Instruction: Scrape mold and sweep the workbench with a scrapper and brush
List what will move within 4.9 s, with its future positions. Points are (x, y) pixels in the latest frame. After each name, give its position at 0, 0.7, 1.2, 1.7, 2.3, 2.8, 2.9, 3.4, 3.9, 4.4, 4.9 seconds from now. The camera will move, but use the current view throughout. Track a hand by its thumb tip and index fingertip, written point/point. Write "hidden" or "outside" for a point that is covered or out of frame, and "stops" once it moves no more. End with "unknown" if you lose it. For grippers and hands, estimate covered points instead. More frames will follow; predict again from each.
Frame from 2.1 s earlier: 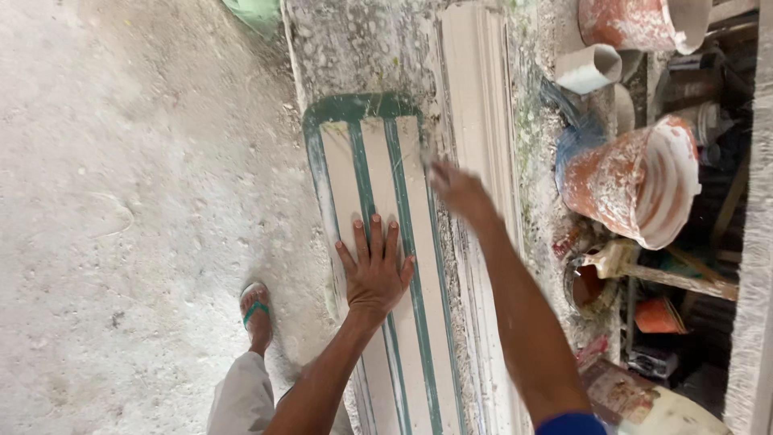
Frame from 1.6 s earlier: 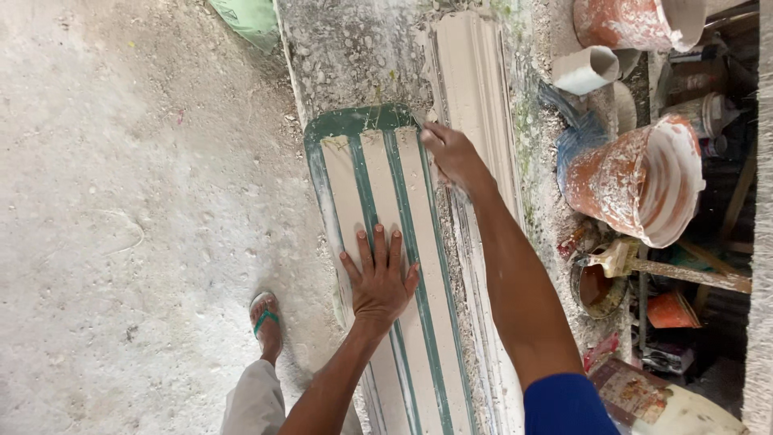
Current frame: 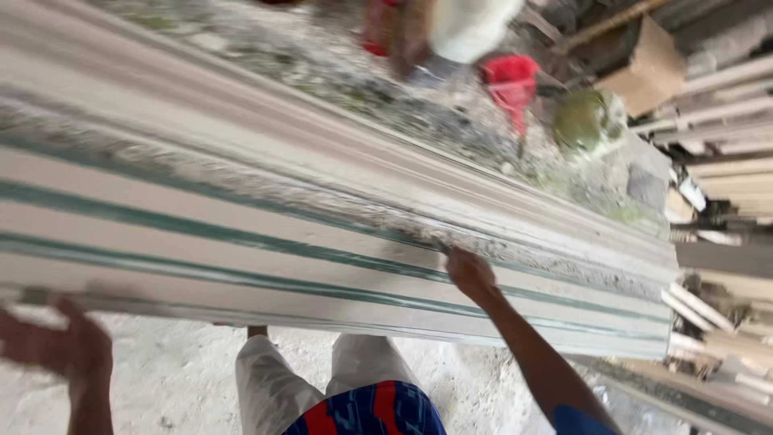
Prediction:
small metal scraper: (440, 244) (599, 285) (622, 291) (651, 303) (652, 365) (654, 363) (674, 370) (631, 354) (609, 352) (583, 344) (571, 345)
left hand: (58, 294)/outside (342, 345)/(323, 365) unknown
right hand: (462, 259)/(461, 256) (603, 293)/(595, 298) (633, 303)/(627, 305) (658, 324)/(664, 328) (662, 376)/(651, 362) (664, 375)/(653, 363) (677, 380)/(670, 369) (651, 371)/(642, 361) (622, 361)/(607, 349) (594, 360)/(589, 346) (587, 358)/(586, 345)

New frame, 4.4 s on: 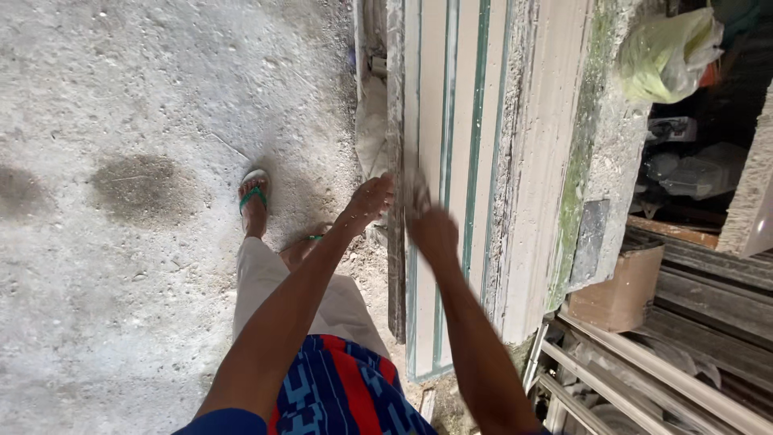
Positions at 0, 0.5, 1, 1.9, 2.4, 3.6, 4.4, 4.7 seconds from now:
small metal scraper: (418, 193) (414, 167) (418, 163) (408, 142) (411, 77) outside outside outside
left hand: (393, 173)/(397, 185) (380, 160)/(388, 177) (365, 144)/(371, 167) (330, 47)/(336, 71) outside/(383, 11) outside outside outside
right hand: (402, 218)/(411, 219) (406, 197)/(417, 200) (402, 180)/(417, 173) (399, 148)/(406, 146) (397, 91)/(415, 80) (402, 0)/outside outside outside

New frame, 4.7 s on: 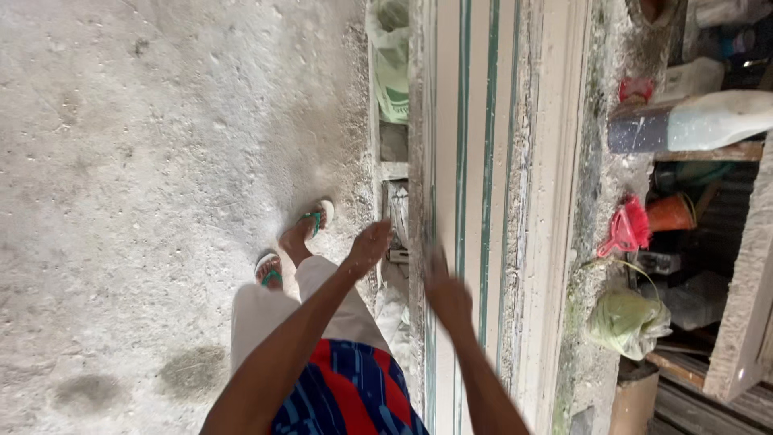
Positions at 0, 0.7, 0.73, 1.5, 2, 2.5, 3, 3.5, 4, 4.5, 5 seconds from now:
small metal scraper: (435, 257) (432, 93) (431, 97) (430, 169) (428, 141) (426, 108) (428, 68) outside outside outside outside
left hand: (392, 225)/(397, 233) (417, 88)/(414, 78) (420, 76)/(416, 65) (430, 1)/(428, 22) outside/(419, 1) outside/(381, 19) outside outside outside outside outside
right hand: (427, 273)/(436, 253) (420, 133)/(432, 118) (420, 137)/(432, 128) (426, 184)/(433, 166) (419, 151)/(429, 150) (418, 113)/(430, 114) (428, 68)/(437, 46) outside outside outside outside

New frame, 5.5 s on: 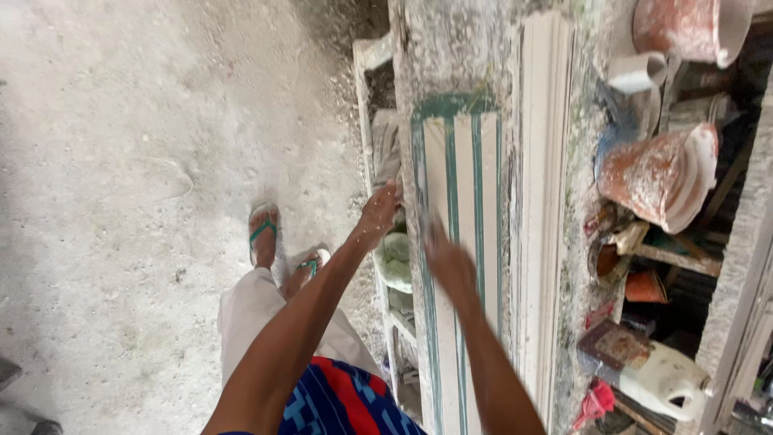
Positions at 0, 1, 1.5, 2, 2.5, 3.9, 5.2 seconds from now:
small metal scraper: (432, 230) (428, 246) (424, 189) (405, 236) (421, 181) outside outside
left hand: (396, 179)/(394, 186) (372, 181)/(375, 193) (336, 193)/(333, 198) (284, 173)/(277, 180) (310, 91)/(294, 96) outside outside
right hand: (426, 235)/(430, 221) (424, 256)/(429, 242) (418, 203)/(423, 187) (406, 250)/(402, 244) (425, 194)/(398, 199) outside outside

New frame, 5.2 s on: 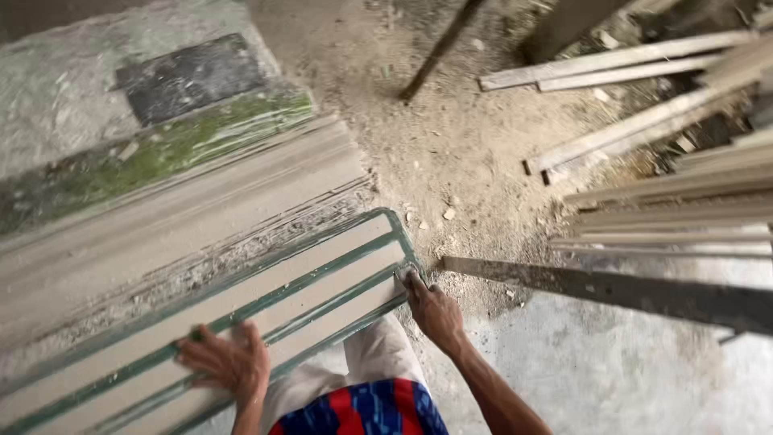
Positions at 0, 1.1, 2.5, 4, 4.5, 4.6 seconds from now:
small metal scraper: (408, 274) (293, 301) (205, 327) (89, 390) outside outside
left hand: (243, 323)/(194, 332) (221, 332)/(175, 375) (230, 341)/(207, 359) outside outside outside
right hand: (410, 293)/(409, 277) (322, 312)/(306, 297) (231, 340)/(227, 315) (100, 407)/(100, 377) outside/(25, 423) outside

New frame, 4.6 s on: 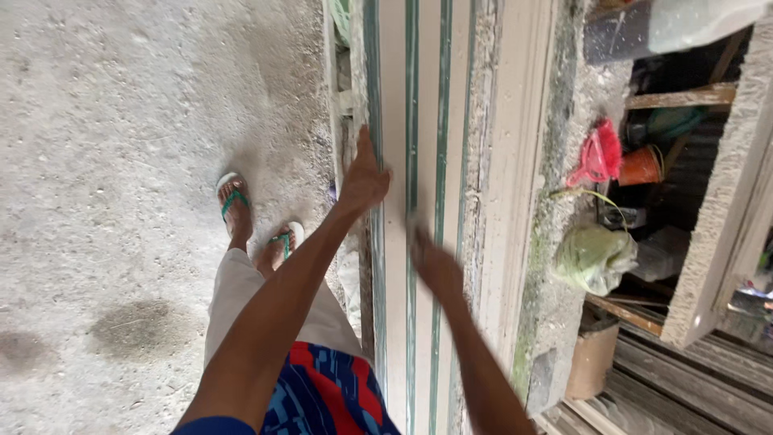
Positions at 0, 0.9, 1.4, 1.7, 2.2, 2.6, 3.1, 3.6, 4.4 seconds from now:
small metal scraper: (418, 232) (409, 131) (416, 73) outside outside outside outside outside outside
left hand: (391, 175)/(366, 130) (390, 175)/(366, 140) (376, 152)/(357, 142) outside outside outside outside outside outside
right hand: (408, 251)/(413, 230) (400, 144)/(409, 135) (409, 85)/(414, 80) outside outside outside outside outside outside

